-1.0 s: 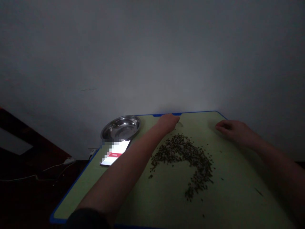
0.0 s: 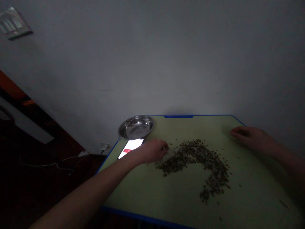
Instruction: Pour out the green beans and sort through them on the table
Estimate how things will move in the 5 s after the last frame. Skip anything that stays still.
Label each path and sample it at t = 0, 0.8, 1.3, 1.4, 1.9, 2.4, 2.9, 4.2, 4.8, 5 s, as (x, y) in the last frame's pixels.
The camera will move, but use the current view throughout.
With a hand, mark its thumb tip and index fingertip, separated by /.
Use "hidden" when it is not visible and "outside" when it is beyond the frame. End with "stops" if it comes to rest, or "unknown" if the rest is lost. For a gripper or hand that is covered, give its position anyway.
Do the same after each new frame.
clear plastic protractor: (165, 156) (135, 169) (158, 175) (162, 176) (163, 175) (152, 194) (158, 197) (185, 207) (190, 217) (186, 205)
pile of green beans: (199, 162) (200, 165) (201, 164) (200, 164) (202, 166) stops
left hand: (166, 152)/(168, 152) (136, 165)/(135, 165) (158, 169)/(158, 168) (164, 170)/(163, 170) (167, 170)/(170, 171) (151, 184)/(156, 186) (161, 187)/(164, 192) (180, 196)/(182, 204) (184, 205)/(192, 212) (179, 195)/(186, 202)
right hand: (231, 134)/(231, 136) (232, 136)/(233, 136) (230, 135)/(232, 137) (231, 136)/(232, 137) (231, 136)/(232, 137) (229, 137)/(231, 138) stops

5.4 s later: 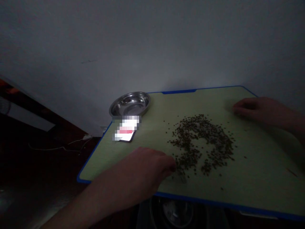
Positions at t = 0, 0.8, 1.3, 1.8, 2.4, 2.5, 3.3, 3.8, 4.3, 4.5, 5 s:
clear plastic protractor: (175, 174) (186, 131) (182, 132) (155, 132) (148, 152) (149, 153) (160, 164) (166, 167) (174, 169) (179, 171) (186, 184)
pile of green beans: (201, 142) (207, 140) (206, 141) (201, 143) (201, 142) stops
left hand: (167, 172)/(171, 180) (182, 128)/(183, 129) (181, 129)/(183, 130) (155, 128)/(156, 127) (149, 146)/(151, 144) (149, 148)/(151, 145) (160, 155)/(162, 156) (166, 158)/(168, 162) (177, 160)/(178, 164) (180, 164)/(180, 166) (184, 174)/(188, 177)

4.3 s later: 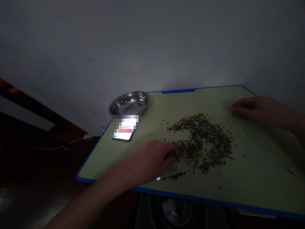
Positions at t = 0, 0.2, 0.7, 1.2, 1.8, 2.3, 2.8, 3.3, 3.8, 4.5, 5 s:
clear plastic protractor: (173, 167) (177, 170) (184, 183) (186, 186) (195, 176) (218, 179) (206, 188) (196, 189) (240, 196) (184, 171) (145, 133)
left hand: (175, 159)/(176, 162) (178, 162)/(179, 164) (182, 172)/(186, 176) (183, 175)/(188, 179) (189, 172)/(192, 175) (210, 174)/(207, 176) (200, 180)/(203, 183) (189, 180)/(195, 185) (218, 186)/(228, 195) (176, 165)/(183, 165) (145, 130)/(146, 128)
right hand: (230, 111)/(233, 113) (231, 111)/(232, 113) (230, 111)/(233, 113) (230, 111)/(232, 113) (230, 110)/(233, 113) (230, 111)/(233, 113) (230, 110)/(232, 113) (231, 110)/(232, 113) (231, 110)/(232, 113) (232, 105)/(233, 110) outside

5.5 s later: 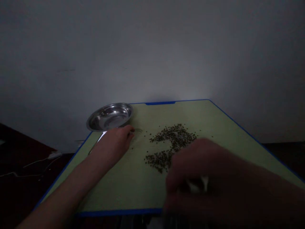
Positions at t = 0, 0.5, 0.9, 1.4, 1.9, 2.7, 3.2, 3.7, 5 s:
clear plastic protractor: (135, 135) (145, 130) (143, 143) (135, 157) (155, 157) (160, 181) (168, 152) (166, 134) (131, 161)
pile of green beans: (173, 143) (173, 143) (179, 152) (179, 152) (182, 152) (182, 151) (184, 148) (186, 148) (181, 151)
left hand: (133, 134)/(133, 131) (141, 129)/(144, 127) (139, 139)/(144, 139) (135, 150)/(137, 149) (156, 151)/(156, 151) (156, 177)/(159, 182) (165, 150)/(165, 151) (165, 128)/(165, 129) (132, 155)/(133, 157)

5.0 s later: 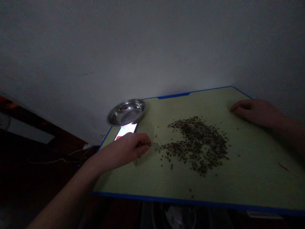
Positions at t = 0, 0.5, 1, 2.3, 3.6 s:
clear plastic protractor: (147, 152) (157, 162) (157, 164) (188, 191) (191, 146)
pile of green beans: (199, 144) (199, 144) (199, 144) (199, 144) (202, 137)
left hand: (147, 147)/(149, 149) (159, 153)/(160, 156) (158, 156)/(159, 159) (183, 183)/(185, 189) (187, 143)/(183, 146)

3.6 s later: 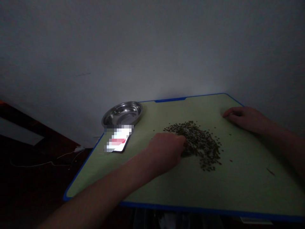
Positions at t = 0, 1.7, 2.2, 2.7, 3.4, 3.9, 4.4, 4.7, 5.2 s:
clear plastic protractor: (186, 151) (158, 146) (153, 151) (147, 167) (147, 179) (148, 176) (148, 177) (147, 166) (148, 170)
left hand: (182, 148)/(178, 150) (157, 143)/(158, 144) (155, 145)/(158, 142) (149, 158)/(152, 157) (145, 173)/(150, 172) (147, 170)/(152, 171) (149, 172)/(154, 176) (145, 161)/(150, 159) (149, 162)/(151, 164)

